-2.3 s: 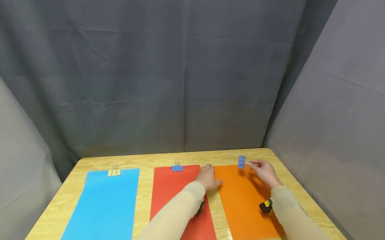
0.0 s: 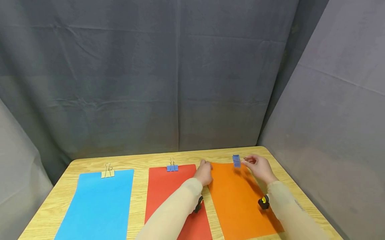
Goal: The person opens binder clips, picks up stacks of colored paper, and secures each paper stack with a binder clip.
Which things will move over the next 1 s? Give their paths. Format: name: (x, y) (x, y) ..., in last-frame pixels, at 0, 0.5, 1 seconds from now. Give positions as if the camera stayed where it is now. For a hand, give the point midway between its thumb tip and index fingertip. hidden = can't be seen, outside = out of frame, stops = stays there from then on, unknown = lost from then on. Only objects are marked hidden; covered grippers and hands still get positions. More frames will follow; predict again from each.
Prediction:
right hand: (247, 159) (240, 156) (238, 154)

